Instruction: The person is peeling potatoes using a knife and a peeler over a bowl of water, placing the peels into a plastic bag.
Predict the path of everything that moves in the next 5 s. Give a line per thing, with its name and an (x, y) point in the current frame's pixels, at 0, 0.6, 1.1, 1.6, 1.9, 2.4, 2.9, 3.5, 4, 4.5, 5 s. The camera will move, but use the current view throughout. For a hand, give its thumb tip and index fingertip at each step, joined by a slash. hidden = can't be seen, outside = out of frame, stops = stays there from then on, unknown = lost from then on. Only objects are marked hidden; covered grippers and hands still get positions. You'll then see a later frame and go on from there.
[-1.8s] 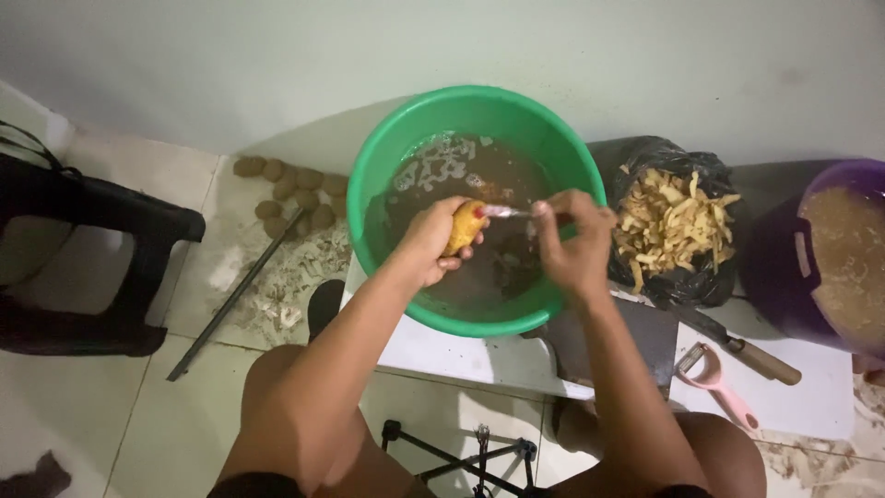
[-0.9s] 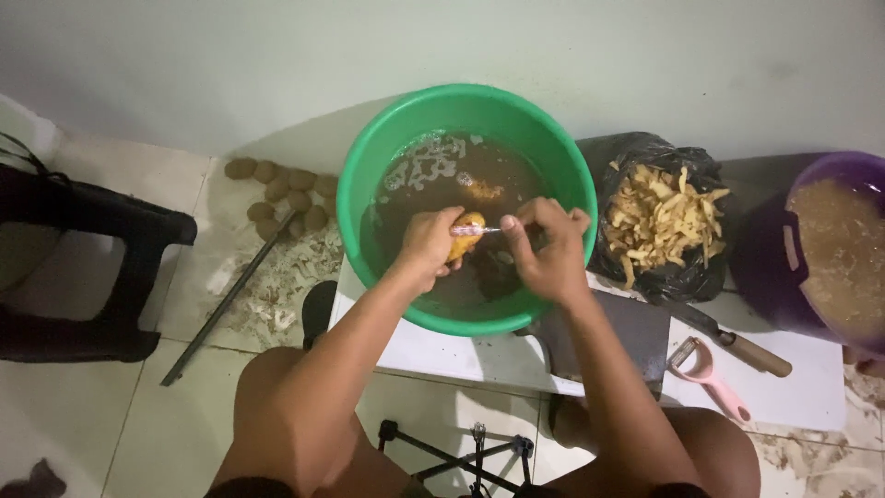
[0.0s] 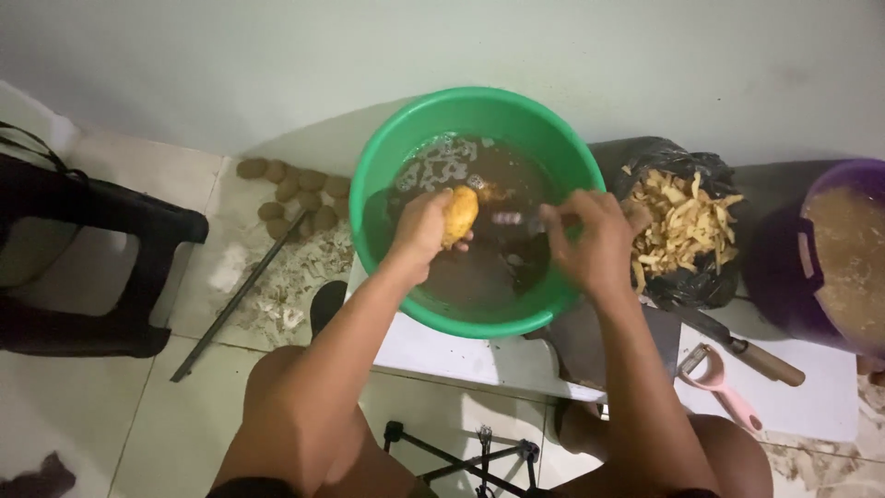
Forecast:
yellow potato: (459, 214) (467, 225) (473, 233) (472, 240) (470, 240) (460, 228) (465, 236) (463, 242) (458, 220) (462, 224) (470, 234)
small toothbrush: (536, 219) (551, 207) (520, 226) (500, 243) (505, 243) (501, 245) (524, 253) (508, 238) (533, 232) (548, 216) (521, 221)
left hand: (449, 191)/(461, 206) (475, 185)/(482, 207) (478, 202)/(489, 223) (478, 211)/(482, 235) (477, 213)/(483, 237) (466, 195)/(475, 211) (483, 195)/(473, 211) (463, 203)/(477, 225) (448, 190)/(467, 196) (470, 181)/(481, 205) (476, 196)/(486, 225)
right hand: (540, 212)/(556, 219) (563, 203)/(568, 214) (531, 214)/(538, 228) (507, 233)/(518, 242) (520, 230)/(529, 240) (511, 237)/(521, 241) (531, 248)/(539, 251) (521, 225)/(530, 235) (542, 222)/(556, 231) (559, 207)/(570, 217) (537, 213)/(550, 223)

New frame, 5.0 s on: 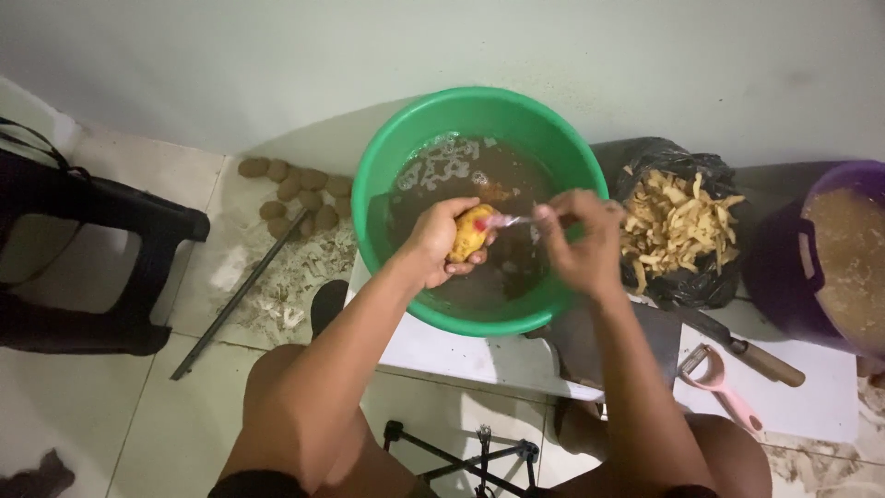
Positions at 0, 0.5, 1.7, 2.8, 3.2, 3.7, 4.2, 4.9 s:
yellow potato: (472, 232) (472, 240) (471, 235) (477, 233) (436, 188) (458, 189) (481, 193) (537, 204)
small toothbrush: (523, 220) (506, 239) (523, 224) (525, 216) (518, 248) (591, 244) hidden hidden
pink Y-shaped peeler: (718, 385) (718, 385) (718, 385) (718, 385) (718, 385) (718, 385) (718, 385) (834, 360)
left hand: (478, 195)/(488, 223) (479, 213)/(486, 236) (485, 203)/(482, 228) (456, 177)/(493, 227) (447, 175)/(426, 161) (475, 169)/(454, 172) (487, 169)/(481, 169) (531, 178)/(543, 185)
right hand: (539, 212)/(551, 222) (521, 225)/(531, 236) (537, 210)/(547, 229) (547, 206)/(550, 219) (539, 247)/(537, 242) (609, 247)/(608, 232) (745, 345)/(753, 332) (754, 359)/(753, 349)

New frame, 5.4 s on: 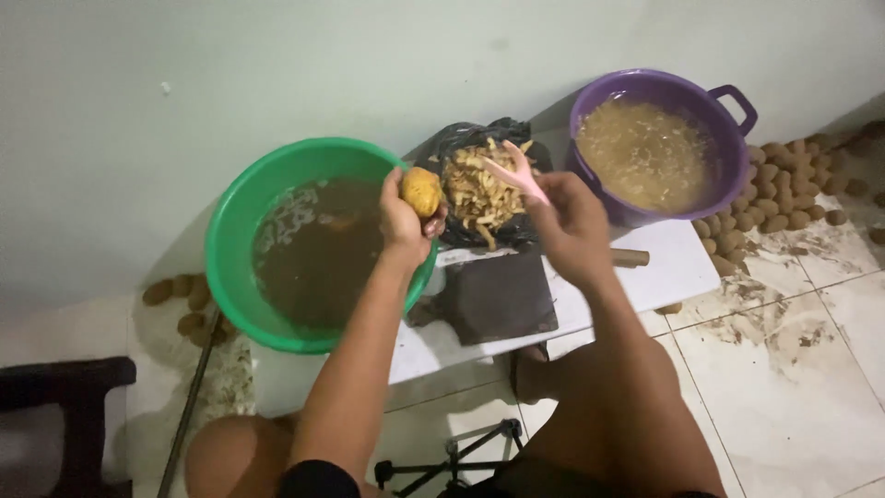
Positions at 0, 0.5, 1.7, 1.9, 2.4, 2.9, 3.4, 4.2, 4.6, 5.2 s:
yellow potato: (420, 191) (470, 166) (486, 171) (491, 174) (496, 172) (490, 170) (501, 188) (473, 175) (472, 151) (468, 150)
pink Y-shaped peeler: (524, 180) (526, 176) (539, 166) (536, 162) (532, 166) (532, 167) (537, 164) (530, 160) (524, 171) (525, 171)
left hand: (398, 168)/(439, 189) (434, 154)/(451, 162) (513, 176)/(446, 150) (503, 170)/(453, 152) (463, 143)/(488, 158) (488, 169)/(457, 148) (490, 173)/(484, 162) (450, 153)/(475, 171) (448, 146)/(475, 156) (446, 148)/(446, 140)
right hand: (530, 199)/(533, 187) (510, 217)/(520, 205) (519, 211)/(526, 204) (520, 208)/(526, 201) (517, 206)/(525, 200) (515, 206)/(524, 203) (530, 191)/(533, 189) (521, 191)/(523, 189) (510, 208)/(517, 203) (511, 206)/(517, 204)

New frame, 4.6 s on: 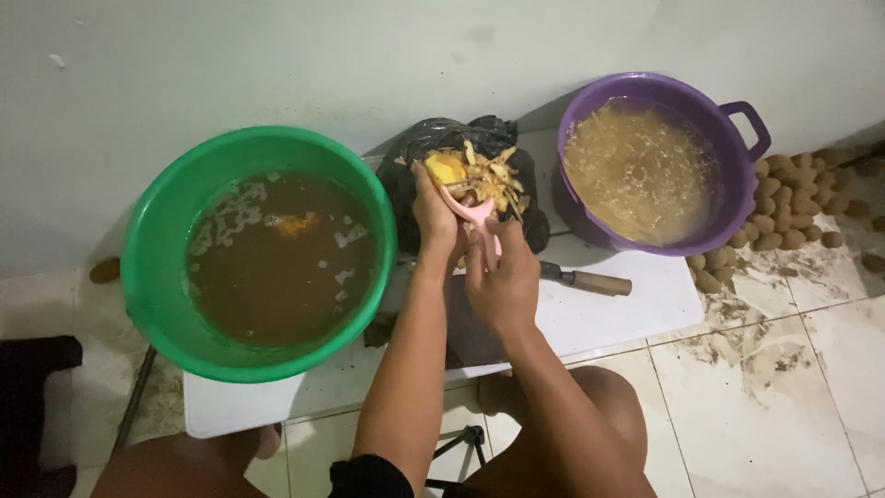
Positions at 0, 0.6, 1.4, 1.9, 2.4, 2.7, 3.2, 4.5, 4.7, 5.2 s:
yellow potato: (447, 170) (443, 168) (475, 200) (444, 188) (447, 169) (449, 170) (446, 167) (438, 176) (445, 164) (443, 163)
pink Y-shaped peeler: (477, 216) (477, 215) (487, 188) (493, 194) (473, 210) (472, 212) (472, 215) (482, 195) (473, 203) (468, 207)
left hand: (420, 166)/(450, 175) (420, 166)/(422, 157) (474, 178)/(482, 190) (424, 169)/(454, 184) (425, 159)/(440, 173) (425, 155)/(446, 167) (423, 155)/(448, 169) (409, 163)/(446, 178) (424, 150)/(454, 172) (477, 186)/(416, 154)
right hand: (481, 234)/(488, 229) (482, 233)/(488, 230) (499, 202)/(499, 206) (501, 210)/(503, 207) (476, 226)/(482, 226) (474, 228)/(482, 228) (473, 231)/(480, 229) (497, 207)/(494, 207) (477, 216)/(483, 216) (469, 222)/(476, 223)

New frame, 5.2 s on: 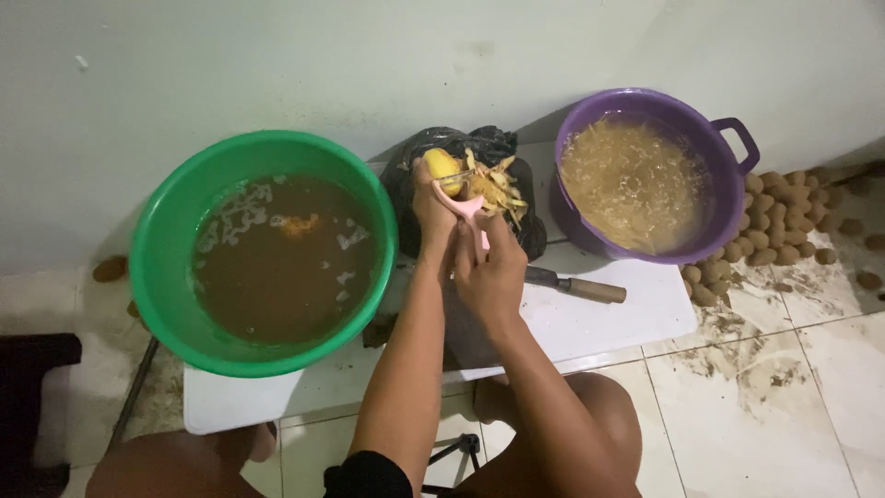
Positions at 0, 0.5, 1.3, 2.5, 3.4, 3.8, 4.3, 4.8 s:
yellow potato: (444, 170) (457, 196) (467, 202) (457, 174) (444, 183) (440, 172) (449, 177) (454, 185)
pink Y-shaped peeler: (467, 210) (473, 200) (499, 185) (476, 208) (484, 199) (472, 209) (474, 208) (475, 201)
left hand: (476, 193)/(419, 161) (451, 200)/(444, 182) (453, 178)/(474, 193) (444, 167)/(444, 154) (435, 159)/(456, 168) (423, 159)/(454, 163) (442, 156)/(462, 164) (446, 162)/(448, 153)
right hand: (468, 225)/(475, 226) (477, 213)/(483, 208) (508, 202)/(505, 213) (480, 222)/(482, 220) (496, 212)/(496, 213) (479, 225)/(483, 226) stops

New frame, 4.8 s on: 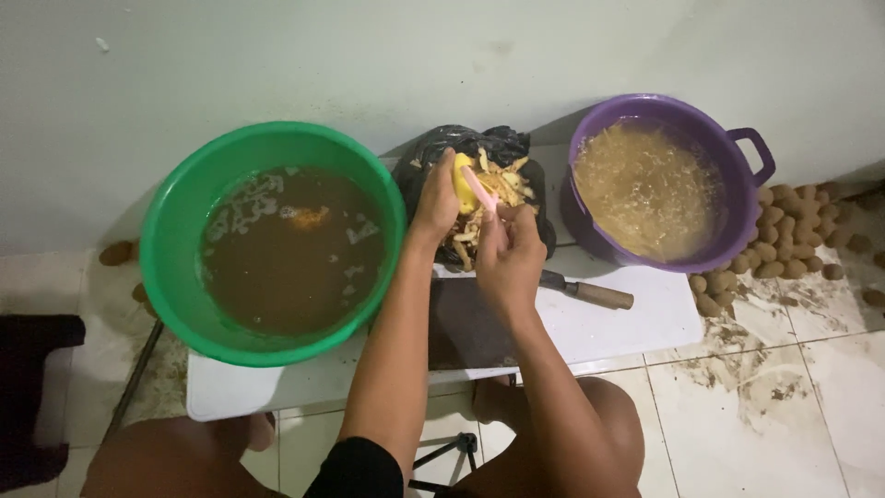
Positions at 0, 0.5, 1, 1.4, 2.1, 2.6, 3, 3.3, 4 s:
yellow potato: (465, 183) (474, 205) (450, 171) (455, 170) (459, 166) (473, 200) (473, 206) (455, 182) (446, 161)
pink Y-shaped peeler: (487, 199) (507, 184) (484, 205) (482, 208) (479, 208) (485, 196) (507, 184) (490, 203) (478, 207)
left hand: (458, 158)/(460, 150) (473, 162)/(493, 189) (440, 155)/(463, 156) (416, 154)/(463, 149) (437, 147)/(474, 144) (460, 188)/(472, 192) (455, 178)/(475, 194) (438, 162)/(461, 165) (424, 155)/(448, 157)
right hand: (493, 217)/(493, 218) (517, 204)/(511, 214) (491, 221)/(494, 219) (483, 224)/(489, 223) (481, 226)/(486, 225) (492, 211)/(496, 211) (518, 204)/(514, 208) (497, 215)/(497, 216) (485, 221)/(487, 225)

